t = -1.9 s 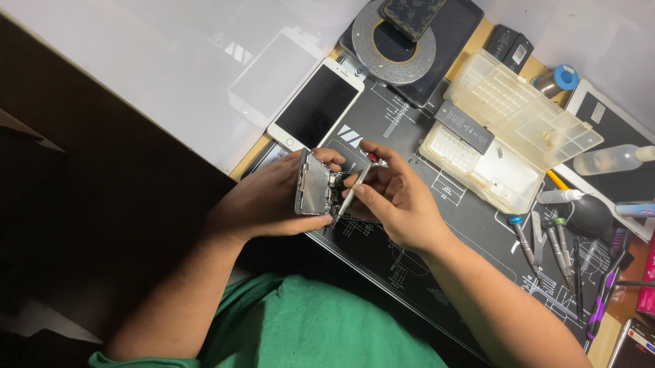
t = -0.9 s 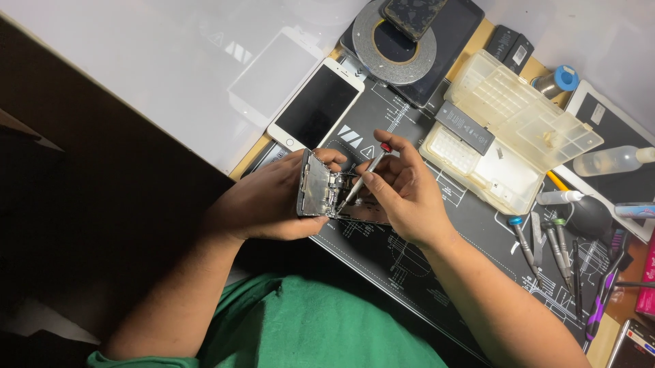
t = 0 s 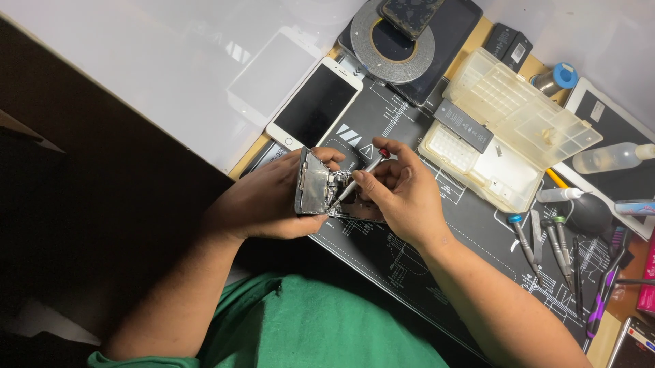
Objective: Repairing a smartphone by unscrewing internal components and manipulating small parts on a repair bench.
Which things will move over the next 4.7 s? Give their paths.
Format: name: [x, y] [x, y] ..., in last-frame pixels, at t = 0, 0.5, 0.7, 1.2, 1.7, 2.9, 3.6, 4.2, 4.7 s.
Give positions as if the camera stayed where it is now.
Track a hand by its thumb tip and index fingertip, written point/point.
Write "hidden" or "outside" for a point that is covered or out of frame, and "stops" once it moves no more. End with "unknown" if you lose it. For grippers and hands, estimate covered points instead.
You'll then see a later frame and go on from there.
right hand: [357, 174]/[375, 144] [352, 180]/[369, 149] [378, 169]/[390, 134] [368, 185]/[377, 147] [341, 206]/[338, 189] [353, 199]/[330, 190] [357, 197]/[336, 187] [355, 200]/[333, 191] [350, 204]/[335, 191]

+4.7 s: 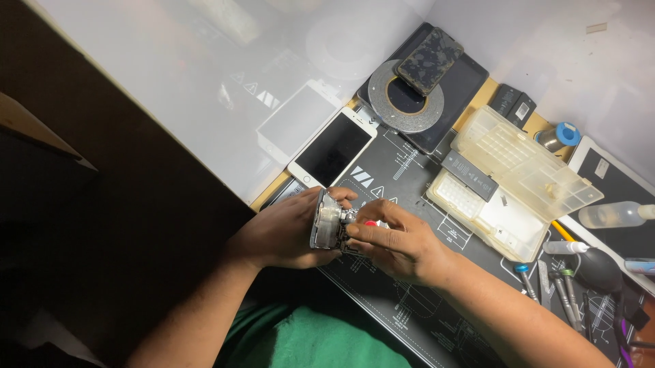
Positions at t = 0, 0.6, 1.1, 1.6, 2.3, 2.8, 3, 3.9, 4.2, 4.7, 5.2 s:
red-capped silver precision screwdriver: [366, 225] [371, 224] [365, 228] [400, 218] [592, 214] [574, 212] [561, 217] [570, 203] [573, 203] [571, 198] [586, 202]
opened smartphone body with exposed internals: [354, 235] [356, 233] [364, 235] [374, 237] [388, 239] [391, 240] [402, 246] [450, 286] [462, 281] [489, 274] [483, 264]
smartphone display assembly with metal backplate: [325, 222] [326, 221] [326, 220] [326, 219] [340, 221] [337, 220] [353, 220] [437, 259] [422, 240] [451, 235] [443, 217]
left hand: [341, 258]/[352, 207] [341, 257]/[351, 212] [341, 256]/[349, 212] [340, 255]/[350, 214] [335, 252]/[354, 207] [341, 249]/[356, 214] [351, 252]/[369, 218] [391, 269]/[432, 233] [405, 269]/[439, 226] [426, 263]/[458, 225] [421, 253]/[451, 219]
right hand: [360, 241]/[346, 229] [363, 237]/[356, 218] [361, 238]/[364, 206] [389, 230]/[400, 212] [553, 223]/[572, 206] [532, 233]/[554, 201] [528, 236]/[547, 202] [529, 224]/[567, 186] [530, 221]/[573, 186] [526, 220]/[566, 181] [542, 218]/[598, 183]

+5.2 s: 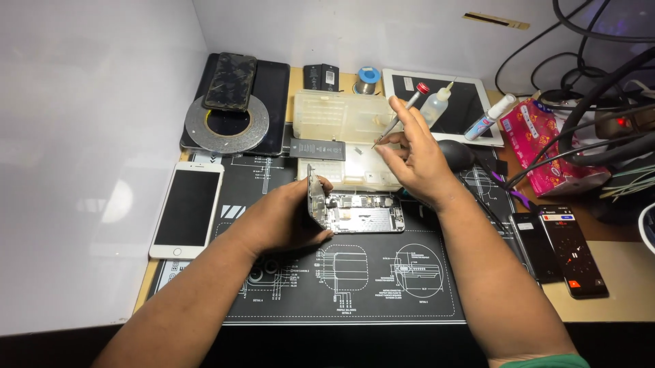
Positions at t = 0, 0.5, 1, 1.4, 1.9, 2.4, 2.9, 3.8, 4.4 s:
red-capped silver precision screwdriver: [399, 117] [371, 178] [343, 207] [354, 196] [348, 206] [343, 208] [348, 206] [349, 238] [340, 242]
right hand: [385, 147]/[394, 98] [370, 192]/[390, 129] [359, 209]/[345, 206] [357, 199]/[350, 185] [355, 204]/[344, 174] [352, 208]/[338, 177] [355, 205]/[352, 191] [358, 259]/[353, 237] [349, 261]/[344, 238]

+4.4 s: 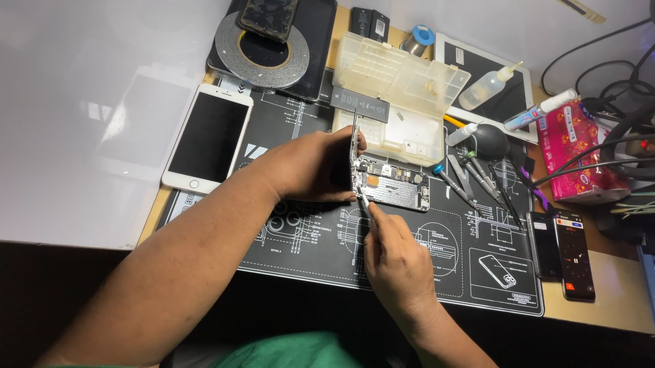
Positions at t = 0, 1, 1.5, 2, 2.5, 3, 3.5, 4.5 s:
red-capped silver precision screwdriver: [367, 208] [369, 210] [368, 209] [439, 177] [460, 151] [386, 189] [378, 186] [387, 180]
right hand: [373, 228]/[372, 205] [377, 227]/[374, 206] [377, 228]/[373, 205] [457, 205]/[450, 168] [438, 140]/[444, 130] [382, 184]/[380, 168] [383, 178]/[383, 176] [388, 180]/[384, 163]

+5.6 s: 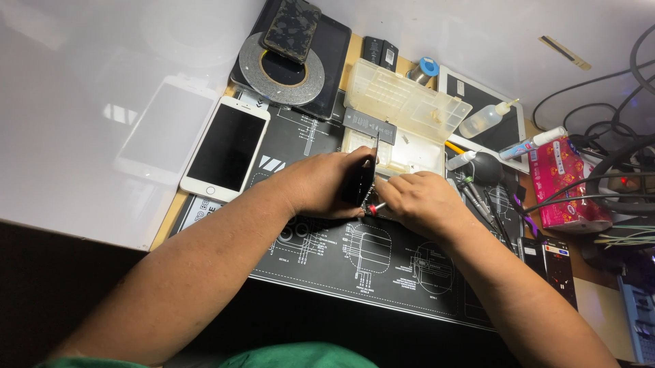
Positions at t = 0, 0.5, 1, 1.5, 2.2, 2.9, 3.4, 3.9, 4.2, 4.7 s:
red-capped silver precision screwdriver: [383, 205] [386, 208] [383, 201] [379, 209] [394, 188] [387, 187] [408, 191] [442, 191] [438, 201] [454, 203]
smartphone display assembly with metal backplate: [360, 178] [360, 176] [360, 177] [360, 178] [359, 175] [361, 175] [348, 143] [302, 149] [297, 154] [299, 142]
left hand: [360, 213]/[372, 163] [361, 211]/[372, 161] [361, 214]/[371, 165] [361, 213]/[371, 165] [363, 216]/[366, 167] [360, 215]/[370, 166] [355, 179]/[367, 165] [314, 174]/[301, 111] [303, 165]/[292, 108] [347, 180]/[348, 164]
right hand: [385, 195]/[387, 190] [388, 205]/[383, 189] [386, 199]/[387, 191] [385, 195]/[387, 197] [391, 194]/[380, 179] [383, 191]/[379, 178] [404, 194]/[402, 169] [427, 180]/[425, 177] [424, 197]/[419, 193] [441, 204]/[442, 209]

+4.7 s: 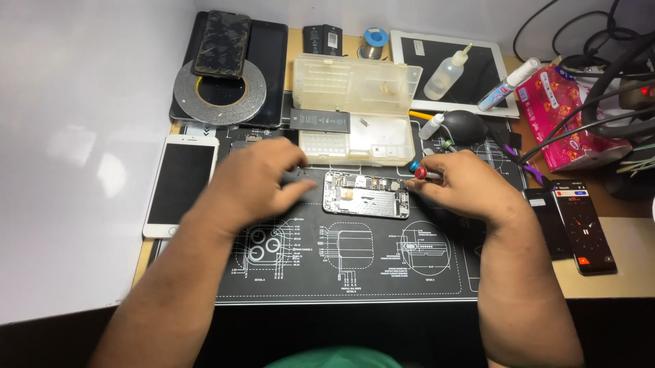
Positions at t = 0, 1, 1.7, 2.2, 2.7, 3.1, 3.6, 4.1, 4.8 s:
red-capped silver precision screwdriver: [432, 176] [430, 152] [363, 183] [352, 193] [350, 195] [350, 195] [353, 194] [342, 204] [348, 199]
left hand: [305, 185]/[302, 169] [323, 217]/[323, 175] [323, 216]/[326, 212] stops
right hand: [417, 182]/[422, 186] [423, 156]/[403, 152] [355, 194]/[394, 125] [344, 202]/[357, 152] [344, 203]/[355, 156] [345, 202]/[354, 155] [344, 202]/[354, 155] [337, 214]/[335, 178] [346, 205]/[341, 170]

